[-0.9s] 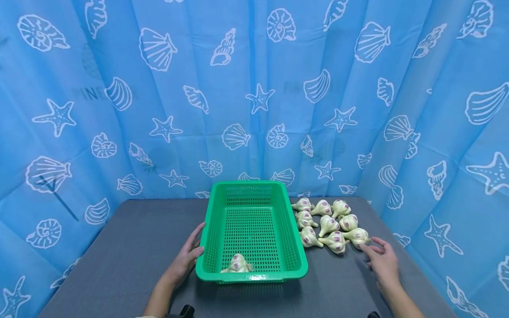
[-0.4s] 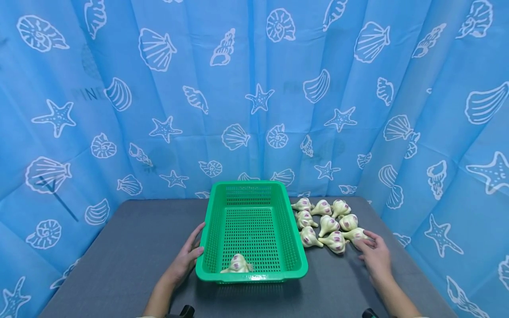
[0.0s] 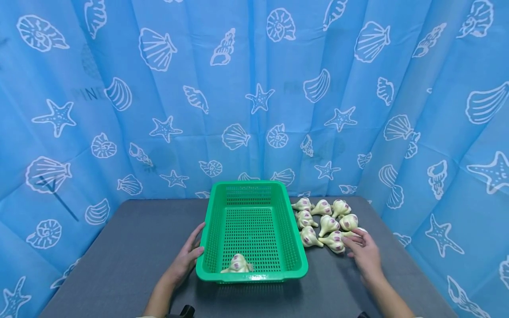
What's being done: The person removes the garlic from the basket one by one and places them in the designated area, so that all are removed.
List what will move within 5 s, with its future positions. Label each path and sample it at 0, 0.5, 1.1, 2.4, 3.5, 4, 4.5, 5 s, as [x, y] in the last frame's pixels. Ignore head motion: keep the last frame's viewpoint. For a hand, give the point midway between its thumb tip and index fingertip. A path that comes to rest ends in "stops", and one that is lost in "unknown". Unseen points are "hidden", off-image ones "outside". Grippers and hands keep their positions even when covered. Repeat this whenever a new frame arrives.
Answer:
white garlic bulb with purple streaks: [238, 265] [238, 265] [238, 265] [238, 265] [238, 265] [245, 263] [247, 257] [252, 244]
right hand: [352, 233] [332, 225] [305, 213] [253, 239] [237, 258] [240, 267] [243, 259] [248, 246]

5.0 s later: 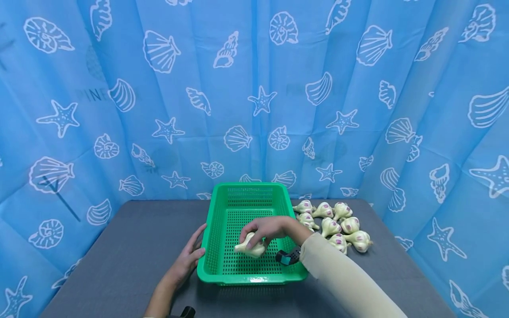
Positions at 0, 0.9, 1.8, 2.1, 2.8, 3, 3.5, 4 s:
white garlic bulb with purple streaks: [254, 246] [264, 227] [294, 207] [305, 212] [318, 224] [320, 232] [327, 244] [324, 252]
right hand: [249, 248] [260, 226] [290, 202] [301, 207] [315, 220] [317, 226] [323, 240] [320, 247]

